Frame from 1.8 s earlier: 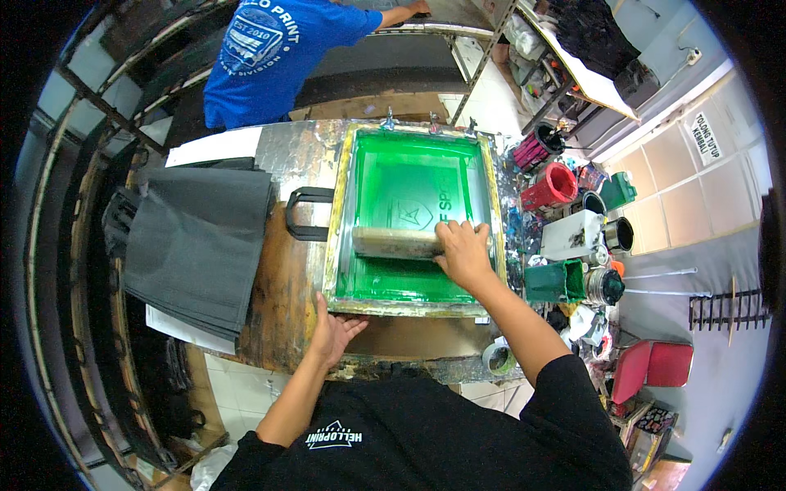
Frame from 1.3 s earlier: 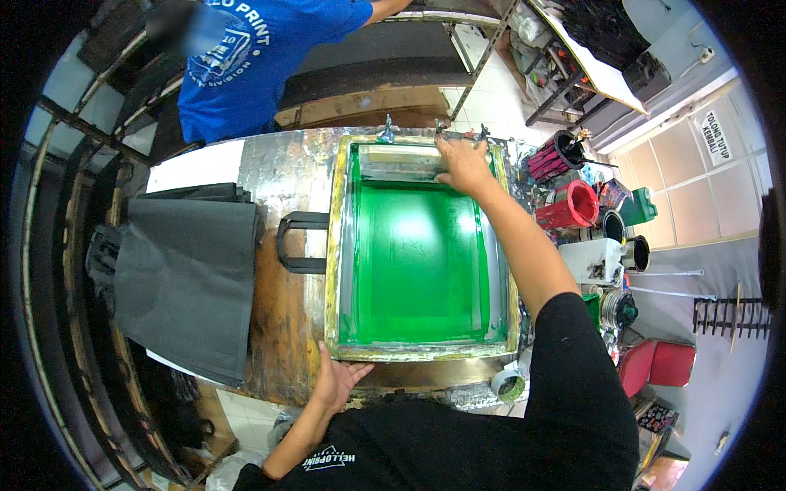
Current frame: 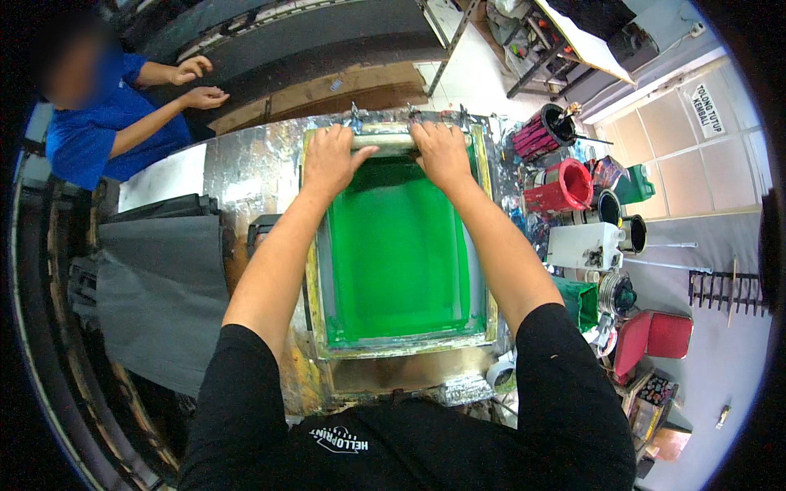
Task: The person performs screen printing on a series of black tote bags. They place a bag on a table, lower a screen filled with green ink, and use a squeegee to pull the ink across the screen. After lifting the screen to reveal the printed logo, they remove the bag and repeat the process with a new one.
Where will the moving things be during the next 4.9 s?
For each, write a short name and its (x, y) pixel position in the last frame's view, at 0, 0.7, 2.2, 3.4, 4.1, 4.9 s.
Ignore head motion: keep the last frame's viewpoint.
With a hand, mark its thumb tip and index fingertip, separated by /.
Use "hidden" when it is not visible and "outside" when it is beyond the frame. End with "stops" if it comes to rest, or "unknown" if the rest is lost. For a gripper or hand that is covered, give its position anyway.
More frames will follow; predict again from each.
wooden squeegee: (391, 144) (392, 241) (417, 302) (424, 176) (386, 165) (406, 215)
printing screen frame with green ink: (398, 239) (398, 239) (426, 260) (426, 225) (363, 212) (412, 234)
black tote bag: (260, 233) (260, 233) (260, 233) (295, 275) (188, 268) (57, 229)
left hand: (373, 149)/(346, 141) (376, 252)/(348, 246) (303, 327)/(257, 291) (157, 277)/(164, 273) (114, 337)/(111, 351) (497, 318)/(576, 334)
right hand: (421, 157)/(416, 131) (427, 238)/(420, 229) (432, 318)/(474, 278) (441, 186)/(498, 143) (450, 171)/(502, 143) (436, 225)/(481, 181)

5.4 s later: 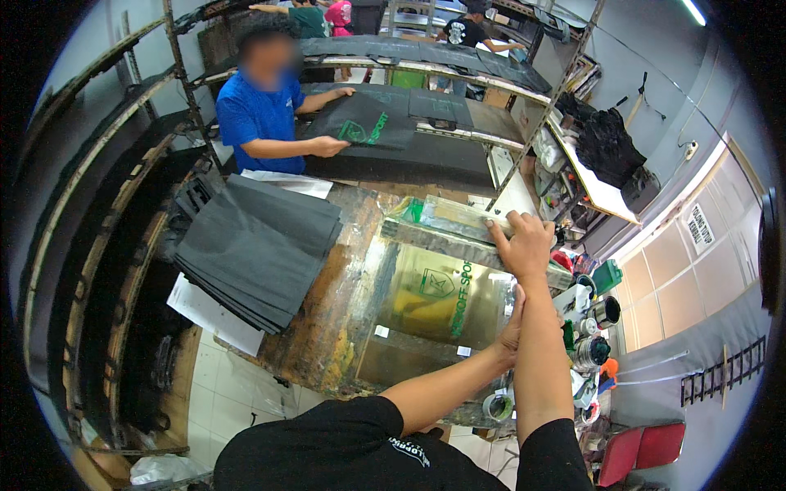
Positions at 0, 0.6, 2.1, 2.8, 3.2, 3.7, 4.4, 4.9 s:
wooden squeegee: (476, 221) (473, 214) (481, 217) (483, 198) (476, 199) (478, 197) (478, 203) (453, 279)
printing screen frame with green ink: (467, 239) (463, 232) (467, 232) (475, 224) (472, 229) (475, 227) (477, 232) (460, 266)
black tote bag: hidden hidden (263, 243) (341, 264) (404, 281) (435, 293) (442, 291) (361, 260)
left hand: (516, 285)/(555, 310) (518, 278)/(545, 302) (297, 300)/(287, 290) (394, 320)/(403, 312) (427, 371)/(429, 332) (470, 378)/(468, 337) (451, 338)/(441, 313) (365, 272)/(394, 285)
right hand: (490, 223)/(509, 224) (488, 217)/(506, 216) (496, 219)/(517, 223) (492, 193)/(511, 202) (485, 196)/(506, 201) (489, 192)/(509, 198) (490, 200)/(508, 209) (463, 289)/(483, 277)

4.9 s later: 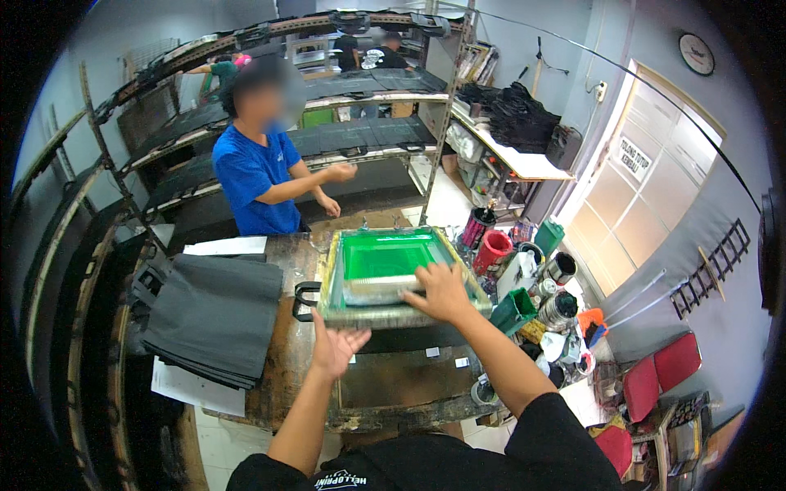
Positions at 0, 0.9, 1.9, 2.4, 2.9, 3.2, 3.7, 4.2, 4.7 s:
wooden squeegee: (393, 290) (395, 340) (382, 249) (385, 251) (384, 254) (386, 286) (397, 355) stops
printing screen frame with green ink: (399, 276) (394, 298) (393, 315) (392, 301) stops
left hand: (310, 308)/(344, 313) (328, 354)/(355, 361) (326, 370)/(352, 395) (375, 268)/(361, 256) (377, 259)/(361, 254) (379, 292)/(361, 286) (388, 360)/(370, 353) (355, 386)/(325, 359) (348, 388)/(322, 362)
right hand: (405, 296)/(420, 279) (420, 350)/(416, 328) (402, 254)/(397, 235) (407, 256)/(401, 241) (403, 254)/(399, 248) (408, 284)/(403, 279) (421, 351)/(416, 345) (418, 362)/(412, 346) (419, 359)/(412, 345)

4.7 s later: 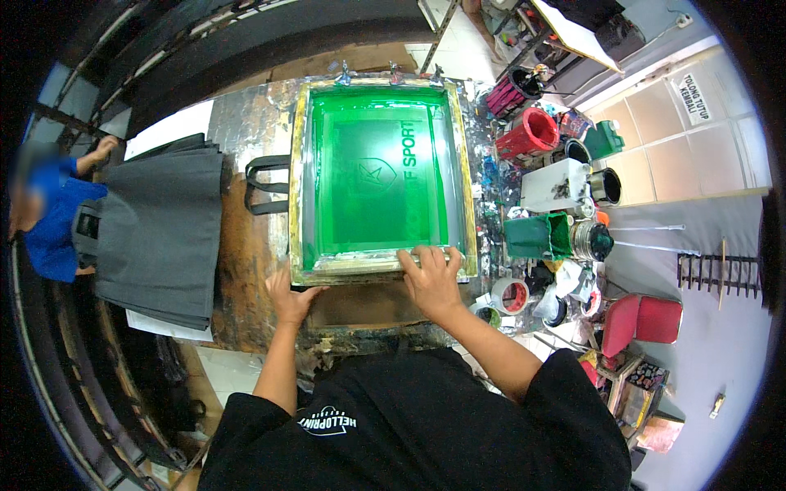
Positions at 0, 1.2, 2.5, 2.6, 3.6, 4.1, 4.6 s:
wooden squeegee: (378, 261) (369, 67) (396, 78) (388, 78) (383, 68) (383, 70) (376, 76)
printing screen frame with green ink: (381, 180) (389, 107) (411, 108) (404, 108) (391, 102) (396, 104) (390, 110)
black tote bag: (267, 184) (379, 188) (132, 192) (132, 192) (132, 192) (132, 192) hidden
black tote bag: hidden hidden hidden hidden (141, 226) (280, 191) (341, 201)
left hand: (322, 288)/(290, 258) (315, 221)/(291, 214) (142, 268)/(130, 278) (168, 275)/(144, 278) (189, 258)/(188, 261) (370, 223)/(365, 222) (444, 228)/(422, 202)
right hand: (409, 272)/(402, 253) (400, 61)/(445, 58) (412, 75)/(452, 71) (412, 76)/(453, 73) (399, 62)/(439, 62) (409, 61)/(450, 64) (398, 71)/(436, 59)

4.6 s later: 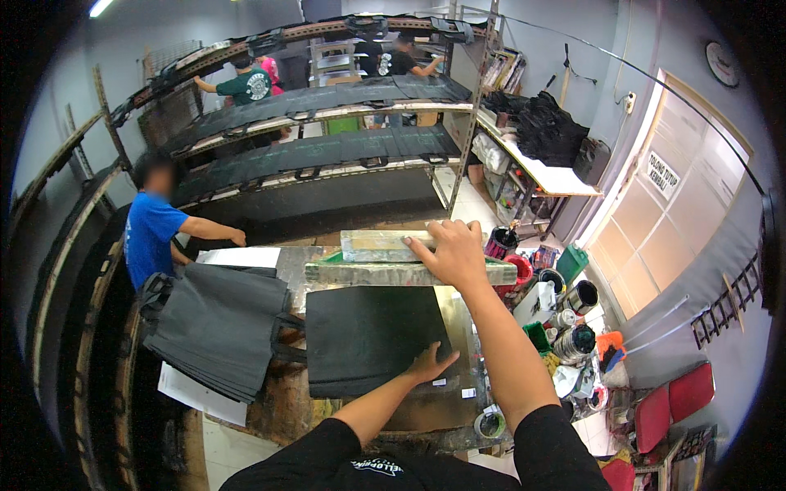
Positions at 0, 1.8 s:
black tote bag: (375, 340) (405, 332)
left hand: (454, 358)/(437, 344) (433, 410)/(424, 370)

